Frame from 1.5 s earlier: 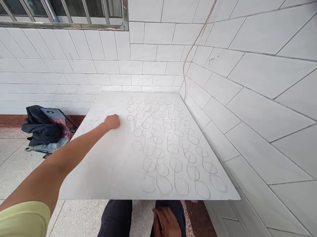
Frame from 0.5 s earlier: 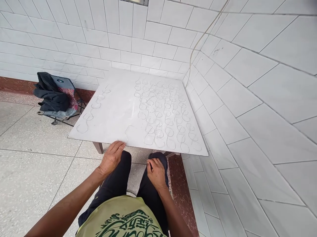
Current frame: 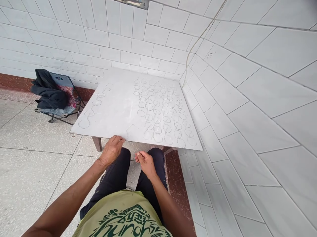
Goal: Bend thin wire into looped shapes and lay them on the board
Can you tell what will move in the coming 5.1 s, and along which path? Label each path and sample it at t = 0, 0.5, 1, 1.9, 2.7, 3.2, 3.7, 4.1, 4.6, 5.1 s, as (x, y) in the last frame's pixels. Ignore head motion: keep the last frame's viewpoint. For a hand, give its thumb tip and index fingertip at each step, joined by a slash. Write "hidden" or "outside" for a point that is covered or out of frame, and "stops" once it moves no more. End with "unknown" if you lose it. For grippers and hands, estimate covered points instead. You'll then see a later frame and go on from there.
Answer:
thin bent wire piece: (128, 133) (130, 154) (127, 155) (128, 162) (132, 164) (133, 167) (132, 169) (133, 168) (137, 162) (134, 159)
left hand: (121, 143)/(127, 140) (122, 160)/(130, 156) (125, 158)/(125, 156) (125, 154)/(125, 154) (131, 159)/(131, 159) (131, 156)/(130, 158) (134, 157)/(132, 159) (137, 162)/(133, 164) (131, 154)/(133, 154) (130, 153)/(132, 156)
right hand: (138, 152)/(135, 156) (137, 143)/(133, 144) (137, 146)/(132, 147) (140, 153)/(138, 162) (138, 157)/(137, 167) (144, 155)/(139, 161) (140, 161)/(138, 170) (139, 161)/(137, 166) (143, 156)/(140, 161) (142, 158)/(142, 165)

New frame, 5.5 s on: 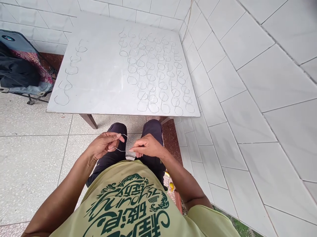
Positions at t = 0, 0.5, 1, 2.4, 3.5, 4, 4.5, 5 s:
thin bent wire piece: (124, 143) (124, 141) (124, 142) (132, 138) (135, 138) (135, 140) (136, 139) (127, 133)
left hand: (121, 135)/(124, 141) (120, 133)/(124, 138) (121, 136)/(126, 140) (130, 143)/(133, 139) (132, 149)/(138, 142) (134, 154)/(144, 150) (135, 154)/(142, 146) (131, 137)/(129, 137)
right hand: (130, 151)/(134, 155) (134, 152)/(131, 145) (137, 141)/(134, 145) (136, 137)/(137, 146) (139, 131)/(139, 140) (137, 135)/(140, 143) (139, 133)/(140, 141) (130, 142)/(132, 145)

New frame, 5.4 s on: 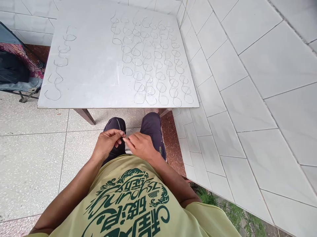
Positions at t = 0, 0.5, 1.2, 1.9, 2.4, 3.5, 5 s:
thin bent wire piece: (121, 130) (126, 138) (125, 140) (126, 129) (127, 129) (130, 138) (128, 129)
left hand: (125, 132)/(125, 135) (129, 139)/(126, 142) (126, 138)/(125, 141) (125, 132)/(125, 130) (127, 136)/(126, 129) (132, 141)/(131, 146) (128, 135)/(128, 134)
right hand: (126, 139)/(130, 142) (128, 133)/(125, 133) (131, 131)/(125, 133) (131, 132)/(128, 137) (130, 132)/(126, 131) (134, 129)/(131, 131) (132, 132)/(130, 133)

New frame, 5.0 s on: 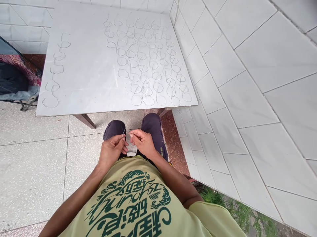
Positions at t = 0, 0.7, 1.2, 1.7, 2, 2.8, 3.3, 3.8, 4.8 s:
thin bent wire piece: (127, 132) (129, 130) (114, 122) (105, 60) (107, 55) (104, 58) (109, 57) stops
thin bent wire piece: (64, 41) (64, 41) (64, 41) (64, 41) (64, 41) (64, 41) (64, 41) (64, 41) (72, 51)
left hand: (127, 139)/(127, 137) (127, 137)/(127, 134) (111, 114)/(111, 116) (103, 60)/(98, 59) (104, 56)/(100, 52) (98, 56)/(97, 57) (106, 59)/(103, 58) (106, 57)/(105, 54) (71, 54)/(71, 55)
right hand: (131, 135)/(129, 136) (133, 135)/(132, 136) (141, 130)/(138, 131) (144, 130)/(140, 132) (143, 129)/(139, 130) (141, 129)/(138, 130) stops

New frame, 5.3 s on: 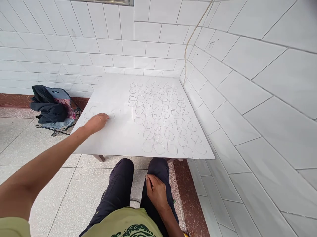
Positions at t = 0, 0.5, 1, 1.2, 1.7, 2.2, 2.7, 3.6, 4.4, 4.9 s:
thin bent wire piece: (114, 113) (118, 132) (116, 134) (116, 134) (122, 141) (126, 140) (128, 145) (129, 180) (132, 176) (132, 183)
left hand: (106, 121)/(109, 121) (104, 143)/(110, 140) (96, 137)/(98, 133) (100, 139)/(101, 133) (127, 156)/(122, 145) (121, 158)/(122, 148) (120, 160)/(124, 150) (125, 192)/(127, 190) (133, 184)/(134, 182) (134, 192)/(135, 195)
right hand: (148, 178)/(145, 178) (148, 181)/(144, 181) (152, 186)/(149, 184) (153, 189)/(150, 186) (149, 192)/(145, 191) (143, 195)/(141, 197) (142, 192)/(140, 193) (134, 195)/(132, 195) (138, 186)/(135, 188) (137, 184)/(135, 185)

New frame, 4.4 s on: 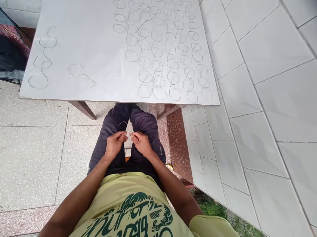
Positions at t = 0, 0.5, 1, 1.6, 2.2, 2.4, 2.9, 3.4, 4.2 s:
thin bent wire piece: (124, 128) (125, 134) (127, 138) (129, 140) (124, 149) (122, 150) (122, 142) (122, 131) (124, 130)
left hand: (127, 134)/(127, 133) (128, 141)/(130, 143) (128, 139)/(129, 143) (128, 142)/(129, 141) (127, 144)/(124, 151) (125, 146)/(121, 153) (120, 142)/(119, 148) (121, 136)/(124, 138) (122, 137)/(125, 136)
right hand: (131, 136)/(129, 138) (131, 133)/(128, 135) (131, 132)/(129, 136) (129, 135)/(129, 138) (135, 136)/(130, 131) (134, 140)/(131, 142) (132, 136)/(128, 136) (131, 136)/(129, 137) (132, 137)/(126, 133)

